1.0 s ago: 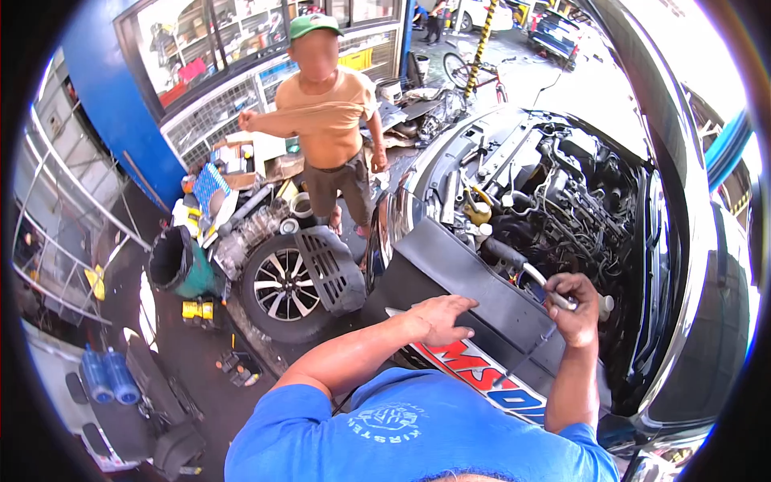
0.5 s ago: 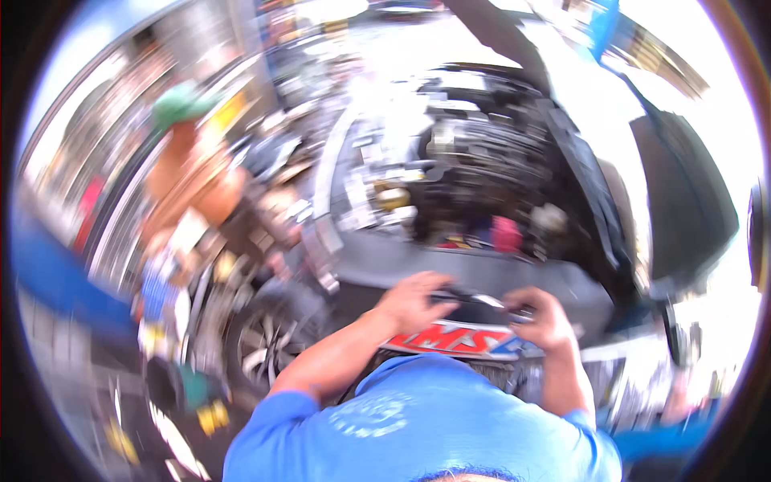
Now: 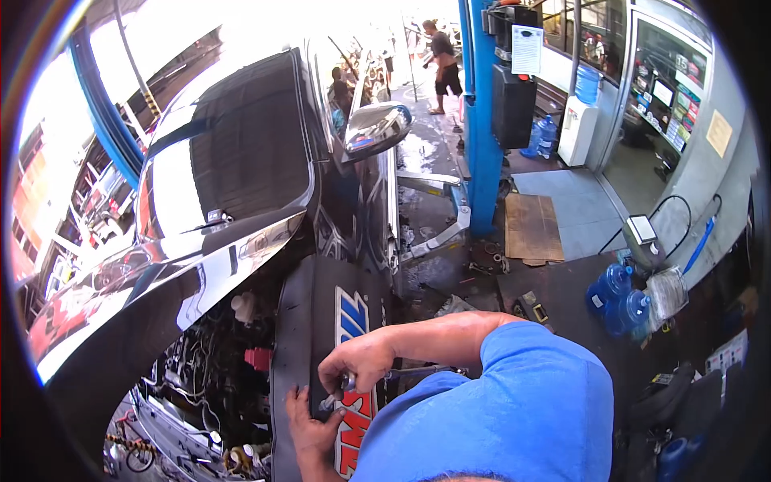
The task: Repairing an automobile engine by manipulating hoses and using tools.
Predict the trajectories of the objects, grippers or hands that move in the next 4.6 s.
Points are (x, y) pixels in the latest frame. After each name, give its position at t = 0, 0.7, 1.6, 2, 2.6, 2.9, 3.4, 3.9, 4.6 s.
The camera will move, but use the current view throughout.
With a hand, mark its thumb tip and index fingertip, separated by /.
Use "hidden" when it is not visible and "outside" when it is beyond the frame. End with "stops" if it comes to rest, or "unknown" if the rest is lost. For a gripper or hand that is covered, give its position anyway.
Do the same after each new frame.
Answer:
ratchet wrench with extension bar: (342, 389) (342, 359) (336, 347) (298, 353) (250, 381) (247, 393) (261, 379) (262, 392) (261, 377)
left hand: (341, 415)/(305, 390) (345, 382)/(333, 374) (320, 392)/(289, 369) (290, 404)/(268, 396) (288, 462)/(276, 462) (279, 452)/(269, 448) (284, 425)/(263, 404) (317, 423)/(305, 410) (306, 388)/(286, 388)
right hand: (364, 389)/(336, 393) (359, 366)/(332, 350) (352, 343)/(346, 339) (305, 341)/(313, 340) (248, 404)/(254, 382) (251, 405)/(257, 385) (261, 383)/(264, 366) (255, 396)/(249, 384) (274, 381)/(243, 351)

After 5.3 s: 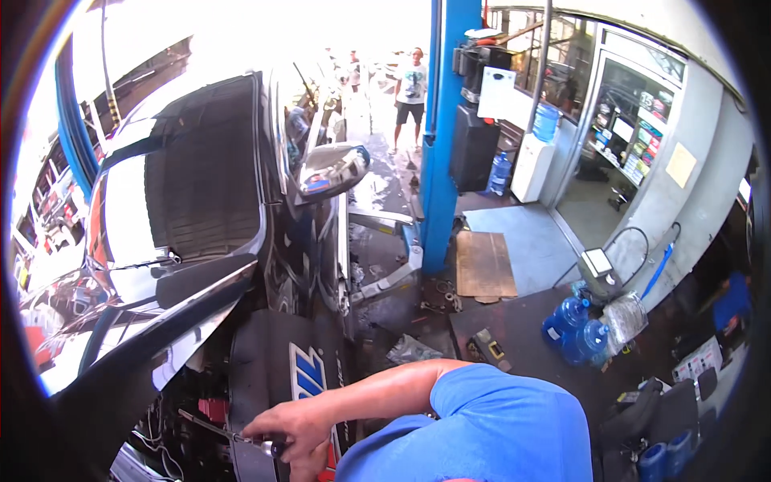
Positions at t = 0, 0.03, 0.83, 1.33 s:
left hand: (321, 436)/(304, 416) (324, 436)/(308, 416) (303, 422)/(297, 417) (295, 416)/(285, 407)
right hand: (288, 454)/(246, 435) (293, 451)/(250, 428) (419, 386)/(425, 376) (537, 218)/(554, 213)

